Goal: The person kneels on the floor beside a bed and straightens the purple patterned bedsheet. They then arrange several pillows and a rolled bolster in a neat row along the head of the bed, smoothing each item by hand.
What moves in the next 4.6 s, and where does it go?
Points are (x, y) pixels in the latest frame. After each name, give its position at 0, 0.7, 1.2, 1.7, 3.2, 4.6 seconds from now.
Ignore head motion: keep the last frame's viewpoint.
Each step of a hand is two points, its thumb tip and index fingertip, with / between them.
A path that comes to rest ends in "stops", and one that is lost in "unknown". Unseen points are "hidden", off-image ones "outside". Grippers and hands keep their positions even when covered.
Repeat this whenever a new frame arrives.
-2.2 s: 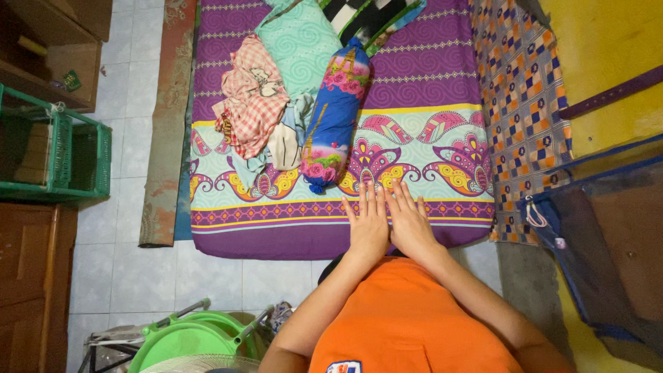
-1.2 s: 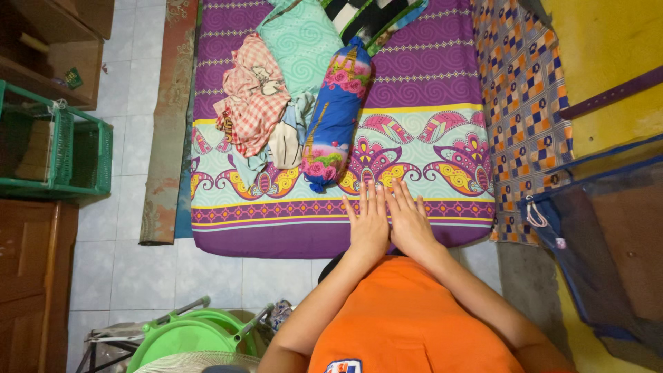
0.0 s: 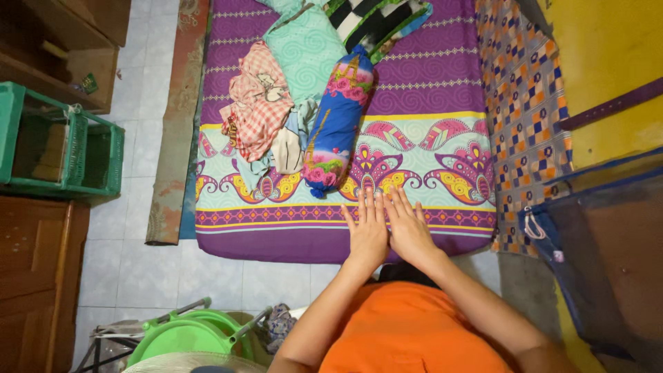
left hand: (381, 225)/(377, 192) (421, 241)/(415, 240) (466, 252)/(468, 243) (461, 234)/(460, 222) (470, 260)/(473, 241) (364, 263)/(365, 259)
right hand: (392, 228)/(385, 194) (427, 240)/(431, 238) (471, 254)/(470, 244) (463, 234)/(463, 224) (487, 237)/(477, 231) (398, 270)/(393, 259)

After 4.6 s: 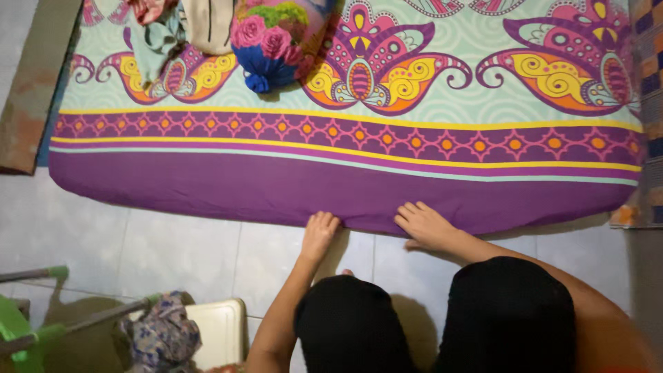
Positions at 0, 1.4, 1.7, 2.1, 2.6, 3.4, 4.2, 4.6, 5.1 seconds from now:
left hand: (337, 227)/(340, 219) (305, 212)/(313, 212) (301, 212)/(302, 214) (318, 195)/(299, 172) (259, 185)/(247, 168) (265, 77)/(256, 62) (224, 56)/(218, 33) outside outside
right hand: (407, 245)/(398, 220) (478, 200)/(473, 204) (451, 220)/(453, 236) (339, 183)/(340, 162) (301, 170)/(294, 161) (263, 83)/(244, 54) (218, 65)/(228, 39) (132, 24)/outside outside

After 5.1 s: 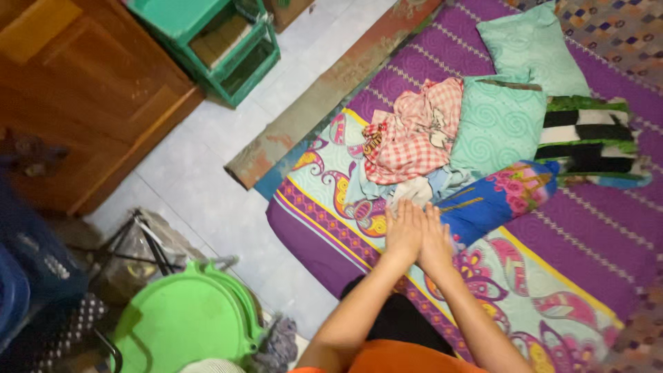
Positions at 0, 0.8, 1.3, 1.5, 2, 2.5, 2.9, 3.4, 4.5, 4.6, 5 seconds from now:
left hand: (416, 233)/(415, 212) (354, 180)/(353, 161) (273, 62)/(280, 45) (281, 32)/(292, 13) outside outside outside outside (506, 1)/(518, 7) (501, 18)/(512, 24) (492, 40)/(506, 44)
right hand: (413, 244)/(419, 214) (353, 188)/(358, 171) (278, 81)/(289, 56) (286, 53)/(303, 31) outside outside outside outside outside/(517, 3) (500, 18)/(509, 21) (499, 61)/(493, 71)

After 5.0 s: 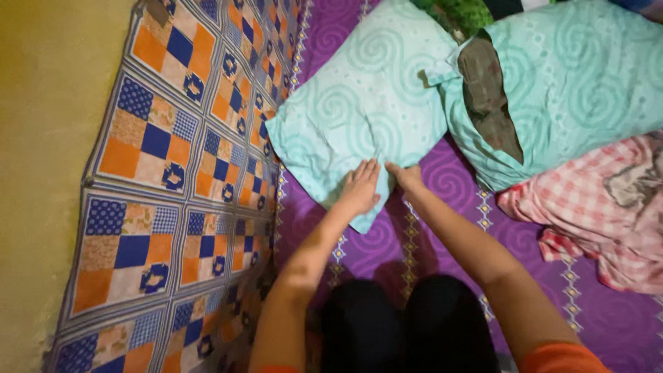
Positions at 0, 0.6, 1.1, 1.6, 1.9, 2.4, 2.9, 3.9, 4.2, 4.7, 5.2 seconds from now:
pale mint swirl-patterned pillow: (357, 114) (394, 159) (409, 179) (551, 165) (523, 170) stops
left hand: (376, 194)/(377, 163) (357, 179)/(322, 160) (347, 196)/(337, 196) (421, 191)/(419, 167) (361, 246)/(350, 220) (295, 231)/(277, 231) (408, 230)/(407, 207) (323, 136)/(292, 145) (327, 148)/(288, 136) (324, 179)/(308, 163) (350, 232)/(335, 214)
right hand: (386, 162)/(395, 165) (449, 200)/(455, 193) (465, 201)/(464, 192) (546, 203)/(566, 195) (378, 267)/(380, 221) (336, 259)/(330, 230) (413, 178)/(416, 171) (348, 173)/(342, 155) (349, 175)/(343, 155) (358, 188)/(355, 175) (364, 248)/(362, 229)

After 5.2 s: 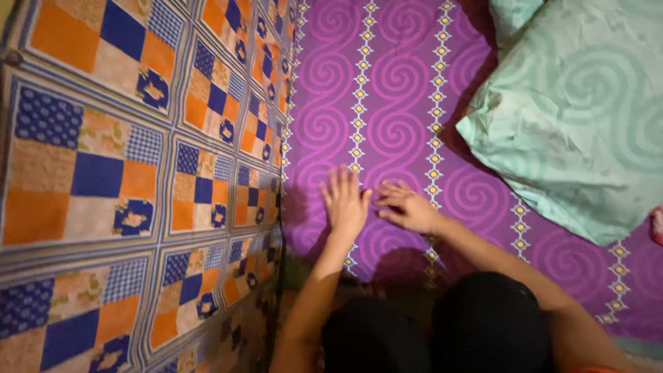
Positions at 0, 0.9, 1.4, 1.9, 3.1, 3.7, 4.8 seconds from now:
pale mint swirl-patterned pillow: (575, 119) (619, 85) (504, 100) (444, 101) (408, 103) (483, 119) (484, 136)
left hand: (370, 189)/(352, 169) (518, 118)/(472, 86) (389, 174)/(391, 163) (360, 142)/(352, 127) (338, 178)/(312, 177) (521, 223)/(524, 186) (457, 255)/(454, 249)
right hand: (386, 206)/(383, 185) (650, 149)/outside (551, 176)/(576, 151) (529, 106)/(542, 76) (465, 191)/(480, 168) (505, 184)/(493, 178) (516, 274)/(530, 269)

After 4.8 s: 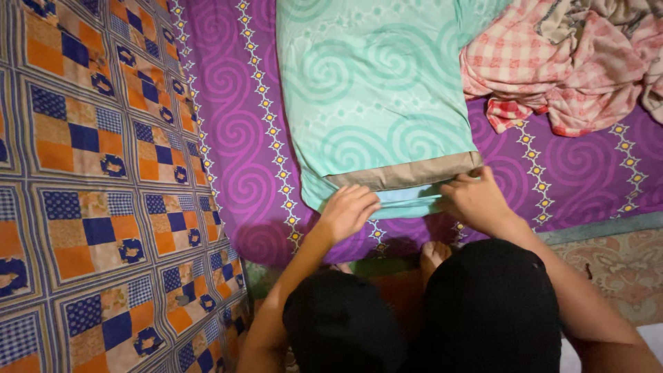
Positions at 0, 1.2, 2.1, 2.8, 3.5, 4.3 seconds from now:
pale mint swirl-patterned pillow: (375, 91) (378, 87) (373, 120) (346, 108) (350, 109) (376, 125)
left hand: (378, 207)/(374, 203) (301, 146)/(293, 145) (297, 171)/(295, 178) (265, 123)/(257, 119) (294, 176)/(277, 169) (315, 186)/(311, 185)
right hand: (441, 206)/(450, 197) (472, 124)/(481, 118) (474, 130)/(481, 127) (429, 99)/(438, 86) (418, 138)/(431, 124) (463, 125)/(467, 122)

